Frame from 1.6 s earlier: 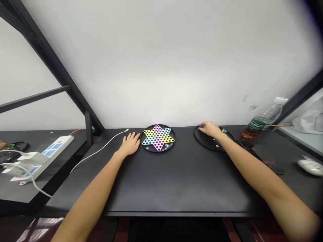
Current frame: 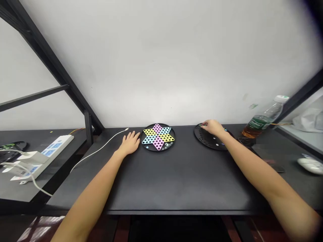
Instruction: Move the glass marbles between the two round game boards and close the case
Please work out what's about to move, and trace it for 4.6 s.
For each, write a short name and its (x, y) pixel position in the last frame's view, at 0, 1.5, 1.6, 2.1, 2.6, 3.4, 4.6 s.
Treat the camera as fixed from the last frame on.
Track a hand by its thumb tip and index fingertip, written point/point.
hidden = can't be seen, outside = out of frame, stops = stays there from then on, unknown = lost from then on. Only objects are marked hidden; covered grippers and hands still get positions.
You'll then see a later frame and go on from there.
bunch of dark blue glass marbles: (205, 125) (208, 125) (208, 125) (211, 122) (177, 127) (169, 130) (171, 132)
right hand: (202, 127)/(202, 126) (207, 128)/(207, 127) (206, 128)/(207, 128) (209, 118)/(210, 118) (173, 125)/(176, 131) (167, 129)/(168, 130) (167, 145)/(167, 140)

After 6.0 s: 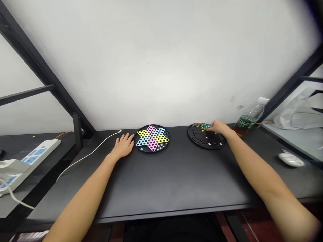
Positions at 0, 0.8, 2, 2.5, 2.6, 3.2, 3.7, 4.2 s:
bunch of yellow-green glass marbles: (210, 128) (223, 123) hidden (218, 126) (220, 124) (214, 127) (217, 125) (213, 126)
right hand: (207, 131)/(211, 131) (216, 123)/(219, 123) unknown

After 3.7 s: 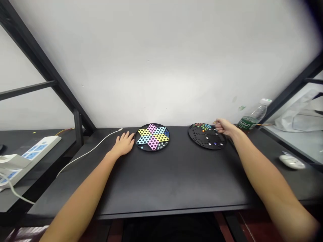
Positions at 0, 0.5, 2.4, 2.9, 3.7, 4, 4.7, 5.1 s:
bunch of yellow-green glass marbles: (218, 125) (214, 126) (223, 123) (215, 122) (143, 145) (143, 145) (142, 144) (145, 148)
right hand: (213, 122)/(216, 124) (206, 125)/(209, 127) (215, 118)/(220, 120) (210, 115)/(214, 119) (136, 145)/(140, 143) (135, 147)/(141, 143) (135, 144)/(138, 143) (142, 144)/(145, 146)

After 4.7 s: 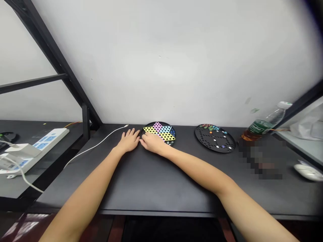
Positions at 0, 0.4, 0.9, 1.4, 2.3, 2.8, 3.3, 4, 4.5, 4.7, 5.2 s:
bunch of light blue glass marbles: (215, 128) (215, 128) (215, 128) (215, 128) (230, 126) (222, 127) (230, 123) (220, 128) (229, 126) (222, 127) (224, 127)
right hand: (140, 141)/(143, 140) (148, 142)/(151, 143) (173, 133)/(174, 132) unknown

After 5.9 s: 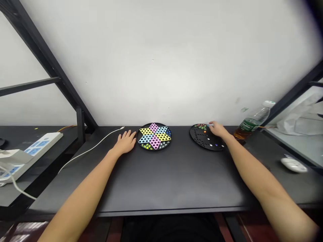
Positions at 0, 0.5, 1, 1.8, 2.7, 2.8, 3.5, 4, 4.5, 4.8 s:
round Chinese checkers board with colorful star: (154, 136) (154, 136) (154, 136) (154, 136) (154, 136) (154, 136) (154, 136) (158, 137) (163, 141) (166, 141)
bunch of light blue glass marbles: (212, 126) (211, 127) (215, 126) hidden (215, 127) (212, 127) (199, 127) (182, 135) (172, 142) (166, 147)

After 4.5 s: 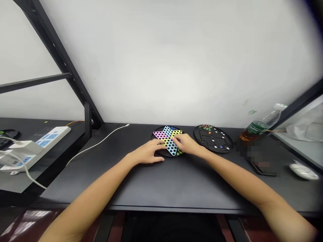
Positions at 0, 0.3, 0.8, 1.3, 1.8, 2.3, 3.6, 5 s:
bunch of light blue glass marbles: (177, 141) (171, 146) (169, 150) (167, 150) (167, 151) (170, 155) stops
bunch of green glass marbles: (208, 128) (208, 128) (208, 128) (208, 128) (208, 128) (208, 128) (220, 127) (212, 128)
left hand: (163, 160)/(168, 148) (159, 155)/(162, 140) (163, 155)/(166, 145) (163, 155)/(166, 145) (163, 155)/(164, 146) (162, 155)/(166, 144) (161, 157)/(164, 146) (158, 153)/(159, 137)
right hand: (172, 138)/(176, 144) (165, 146)/(168, 149) (164, 154)/(166, 150) (162, 151)/(164, 150) (161, 150)/(162, 148) (164, 149)/(165, 148) (214, 124)/(217, 124) (208, 129)/(210, 129)

